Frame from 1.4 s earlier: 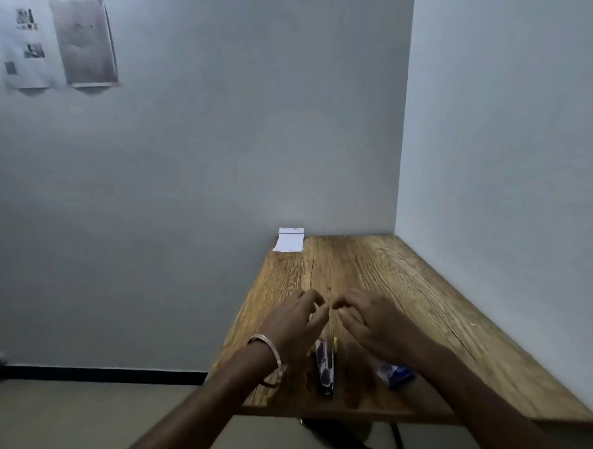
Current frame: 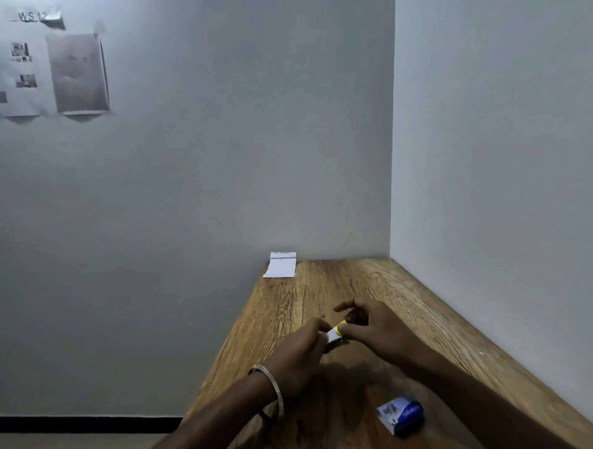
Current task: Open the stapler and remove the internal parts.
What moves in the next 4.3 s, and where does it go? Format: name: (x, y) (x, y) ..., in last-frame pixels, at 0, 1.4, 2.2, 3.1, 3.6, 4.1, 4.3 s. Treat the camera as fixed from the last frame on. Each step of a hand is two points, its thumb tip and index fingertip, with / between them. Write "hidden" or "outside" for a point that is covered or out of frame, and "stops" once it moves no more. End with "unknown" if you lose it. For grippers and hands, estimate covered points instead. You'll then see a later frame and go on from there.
metal stapler with yellow tips: (335, 336) (306, 314) (299, 352) (303, 367) (306, 367) (300, 360) (300, 360)
left hand: (328, 333)/(335, 333) (284, 285)/(299, 295) (319, 319)/(326, 334) (330, 323)/(335, 342) (325, 322)/(334, 342) (321, 322)/(327, 336) (324, 322)/(326, 339)
right hand: (339, 328)/(334, 311) (341, 318)/(340, 315) (330, 324)/(328, 319) (323, 337)/(326, 337) (322, 330)/(323, 331) (335, 318)/(330, 313) (326, 323)/(320, 312)

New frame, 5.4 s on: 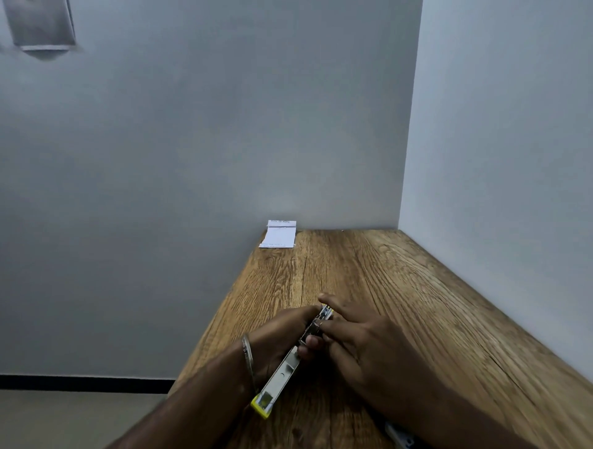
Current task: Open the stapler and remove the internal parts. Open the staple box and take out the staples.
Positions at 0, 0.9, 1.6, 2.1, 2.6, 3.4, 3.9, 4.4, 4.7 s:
metal stapler with yellow tips: (296, 352) (389, 279) (312, 337) (314, 344) (312, 349) (334, 349) (329, 357) (319, 362) (319, 362)
blue staple box: (399, 436) (399, 436) (399, 436) (399, 436) (399, 436) (399, 436) (399, 436) (419, 439) (415, 436)
left hand: (324, 306)/(333, 325) (393, 271)/(377, 284) (329, 296)/(339, 304) (324, 291)/(334, 308) (349, 309)/(356, 328) (324, 360)/(329, 345) (323, 368)/(329, 345) outside/(394, 434) outside/(381, 408)
right hand: (324, 336)/(306, 320) (367, 293)/(346, 283) (390, 328)/(385, 333) (402, 325)/(392, 308) (345, 321)/(326, 297) (360, 342)/(354, 334) (400, 337)/(393, 328) outside/(409, 410) outside/(408, 407)

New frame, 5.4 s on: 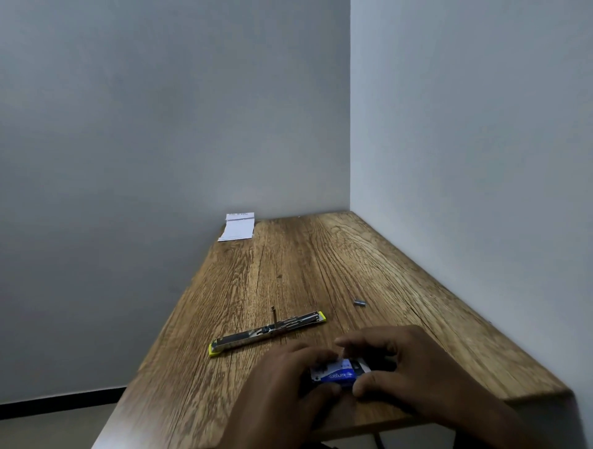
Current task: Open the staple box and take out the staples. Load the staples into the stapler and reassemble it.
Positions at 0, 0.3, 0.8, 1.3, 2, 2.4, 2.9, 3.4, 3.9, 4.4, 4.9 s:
strip of staples: hidden hidden hidden hidden (368, 341) (357, 336) (358, 340) (332, 285) (288, 317) (288, 321) hidden
left hand: (345, 384)/(346, 343) (339, 386)/(340, 351) (339, 388)/(340, 355) (339, 384)/(339, 350) (339, 387)/(338, 351) (338, 383)/(337, 347) (337, 381)/(336, 345) (268, 329)/(271, 315) (262, 335)/(262, 312) (264, 335)/(267, 322) (264, 335)/(266, 322)
right hand: (354, 393)/(335, 339) (367, 380)/(354, 349) (361, 368)/(349, 361) (369, 370)/(360, 363) (364, 335)/(361, 327) (359, 346)/(350, 327) (355, 350)/(350, 331) (337, 298)/(329, 282) (293, 317)/(286, 310) (295, 320)/(289, 316) (295, 320)/(287, 315)

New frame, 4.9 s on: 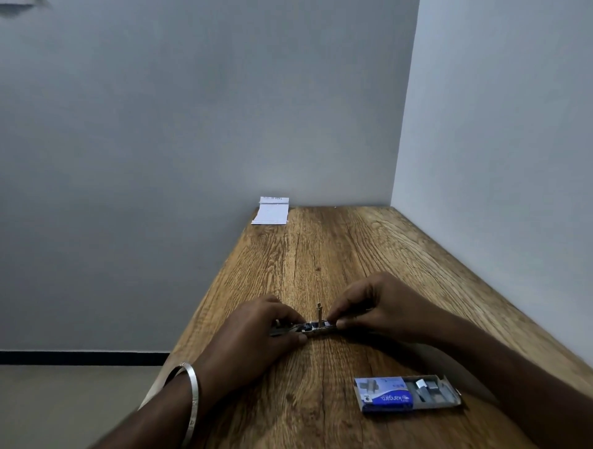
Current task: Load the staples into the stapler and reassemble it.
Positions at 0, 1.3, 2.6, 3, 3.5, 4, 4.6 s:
metal stapler with yellow tips: (309, 329) (310, 328) (308, 330) (309, 330) (310, 328) (307, 332) (307, 296)
left hand: (307, 335)/(309, 319) (304, 335)/(308, 320) (306, 333)/(309, 319) (305, 334)/(309, 320) (306, 335)/(309, 321) (298, 342)/(294, 323) (278, 294)/(278, 288)
right hand: (340, 322)/(331, 315) (333, 309)/(321, 294) (330, 321)/(327, 315) (330, 318)/(324, 314) (333, 315)/(327, 311) (342, 341)/(330, 310) (337, 311)/(330, 294)

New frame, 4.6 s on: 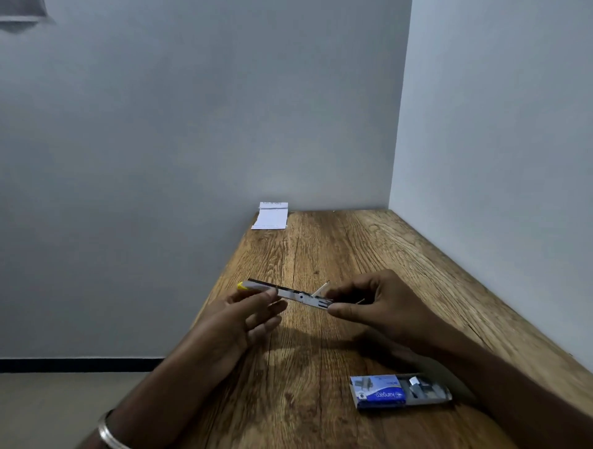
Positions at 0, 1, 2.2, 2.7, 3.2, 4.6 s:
metal stapler with yellow tips: (304, 298) (306, 306) (298, 301) (292, 292) (325, 281) (374, 280)
left hand: (276, 296)/(276, 291) (320, 313)/(327, 314) (307, 308)/(317, 305) (280, 287)/(289, 282) (340, 303)/(341, 306) (288, 266)/(319, 300)
right hand: (333, 312)/(327, 296) (326, 290)/(319, 281) (330, 296)/(319, 298) (333, 298)/(330, 288) (332, 271)/(323, 266) (390, 236)/(357, 266)

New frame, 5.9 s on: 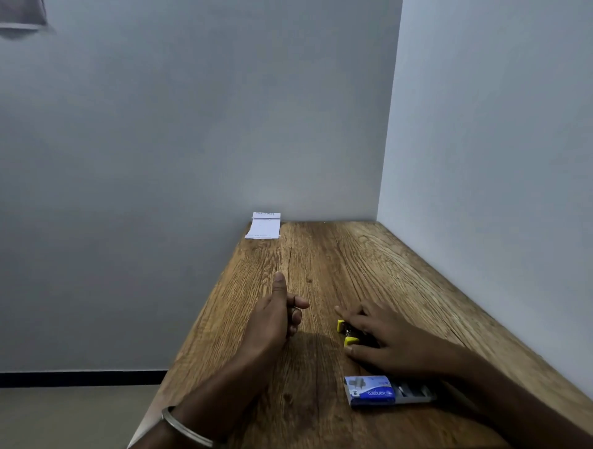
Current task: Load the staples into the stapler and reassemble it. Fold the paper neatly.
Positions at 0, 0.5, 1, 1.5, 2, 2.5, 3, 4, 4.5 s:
white printed paper slip: (264, 227) (264, 227) (263, 220) (264, 224) (265, 242) (266, 280) (265, 280) (266, 286) (262, 286)
left hand: (278, 272)/(308, 303) (271, 244)/(278, 257) (263, 239)/(257, 231) (265, 243)/(260, 244) (272, 264)/(264, 263) (274, 314)/(262, 316) (264, 312)/(260, 316) (245, 325)/(247, 308) (245, 316)/(244, 315)
right hand: (342, 346)/(331, 300) (323, 242)/(313, 239) (274, 241)/(273, 227) (273, 241)/(274, 234) (283, 266)/(279, 256) (294, 317)/(285, 299) (282, 319)/(293, 314) (291, 316)/(287, 301) (288, 310)/(290, 310)

